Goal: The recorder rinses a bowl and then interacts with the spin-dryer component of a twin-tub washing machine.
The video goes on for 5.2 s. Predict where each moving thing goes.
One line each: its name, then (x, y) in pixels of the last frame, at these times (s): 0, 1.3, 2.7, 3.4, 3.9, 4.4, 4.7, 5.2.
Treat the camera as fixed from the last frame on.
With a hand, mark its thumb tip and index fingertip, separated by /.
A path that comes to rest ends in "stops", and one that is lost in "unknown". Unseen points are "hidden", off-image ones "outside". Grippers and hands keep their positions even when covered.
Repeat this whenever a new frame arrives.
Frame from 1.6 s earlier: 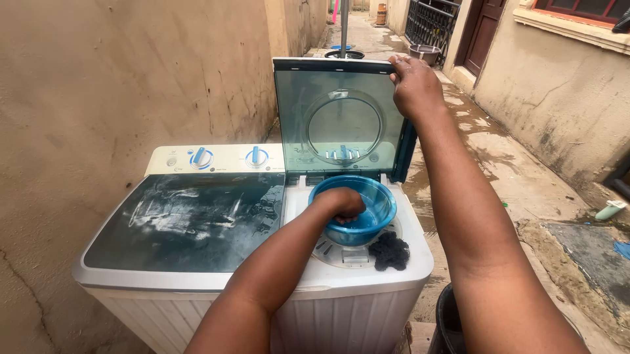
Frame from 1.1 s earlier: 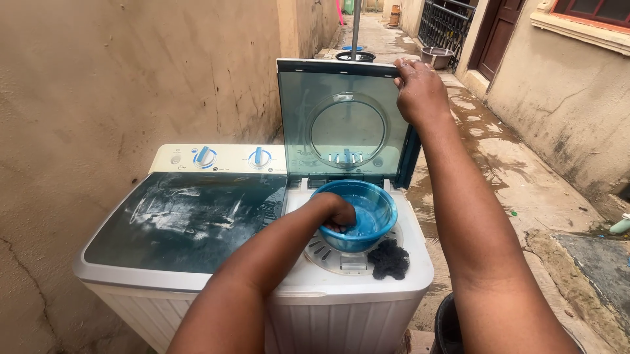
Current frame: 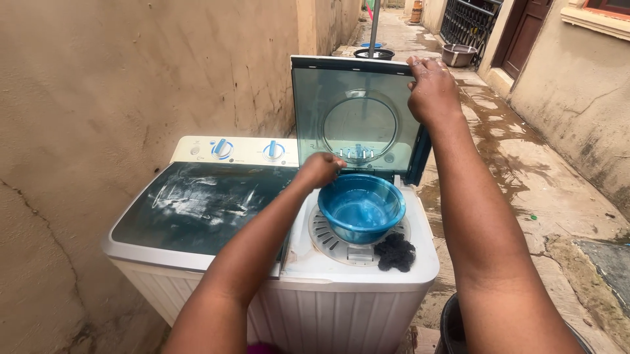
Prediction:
left hand: (344, 161)/(343, 166) (315, 111)/(309, 111) (306, 152)/(297, 156) (301, 120)/(291, 119) (309, 175)/(300, 174) (307, 117)/(294, 123) (305, 97)/(295, 104) (304, 151)/(298, 151)
right hand: (414, 81)/(412, 58) (414, 87)/(415, 57) (427, 86)/(416, 61) (431, 84)/(418, 58) (428, 84)/(415, 60) stops

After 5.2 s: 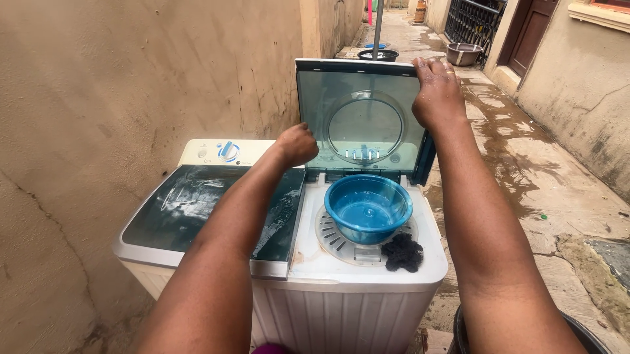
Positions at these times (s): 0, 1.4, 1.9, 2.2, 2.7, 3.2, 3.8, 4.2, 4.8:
left hand: (305, 153)/(298, 153) (307, 150)/(300, 152) (303, 162)/(298, 159) (295, 119)/(290, 123) (363, 201)/(360, 209) (363, 181)/(357, 187) (301, 111)/(299, 116) (306, 150)/(299, 149) (322, 177)/(315, 180)

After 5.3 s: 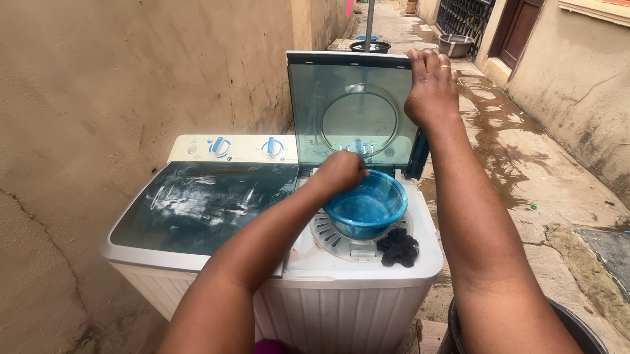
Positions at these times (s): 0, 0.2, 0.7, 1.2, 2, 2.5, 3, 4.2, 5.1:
left hand: (366, 173)/(361, 176) (382, 200)/(366, 204) (373, 175)/(360, 182) (299, 121)/(288, 111) (300, 168)/(296, 166) (294, 157)/(290, 155) (289, 96)/(284, 103) (360, 138)/(349, 150) (291, 148)/(287, 145)
right hand: (423, 88)/(413, 48) (423, 88)/(415, 48) (419, 92)/(417, 48) (410, 98)/(414, 49) stops

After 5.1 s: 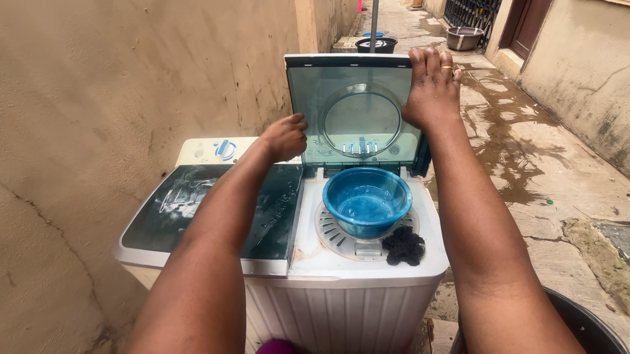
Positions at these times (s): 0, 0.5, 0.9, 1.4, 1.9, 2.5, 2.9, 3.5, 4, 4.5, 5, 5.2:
left hand: (294, 150)/(290, 147) (307, 178)/(303, 176) (299, 154)/(293, 150) (288, 98)/(281, 108) (301, 145)/(292, 149) (344, 164)/(353, 166) (365, 195)/(361, 199) (326, 84)/(316, 94) (292, 132)/(287, 132) (302, 178)/(299, 175) (296, 163)/(295, 160) (296, 150)/(292, 150)

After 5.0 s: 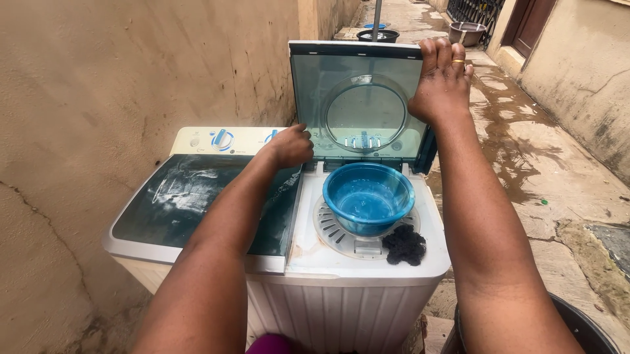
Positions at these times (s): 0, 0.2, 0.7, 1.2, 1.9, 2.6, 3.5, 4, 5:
left hand: (297, 155)/(296, 152) (298, 141)/(294, 141) (301, 136)/(293, 139) (331, 161)/(334, 162) (381, 140)/(369, 155) (351, 137)/(348, 98) (398, 174)/(389, 181) (368, 217)/(363, 212) (339, 154)/(360, 146)

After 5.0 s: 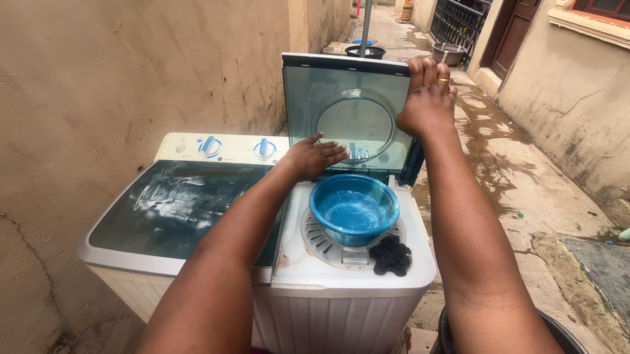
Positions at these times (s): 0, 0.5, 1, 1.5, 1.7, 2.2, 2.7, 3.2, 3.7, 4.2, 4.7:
left hand: (327, 163)/(348, 156) (316, 165)/(328, 150) (365, 203)/(360, 206) (352, 144)/(352, 150) (336, 71)/(329, 76) (409, 93)/(413, 87) (374, 176)/(373, 186) (349, 221)/(345, 222) (366, 90)/(361, 89) (297, 134)/(285, 129) (305, 175)/(296, 175)

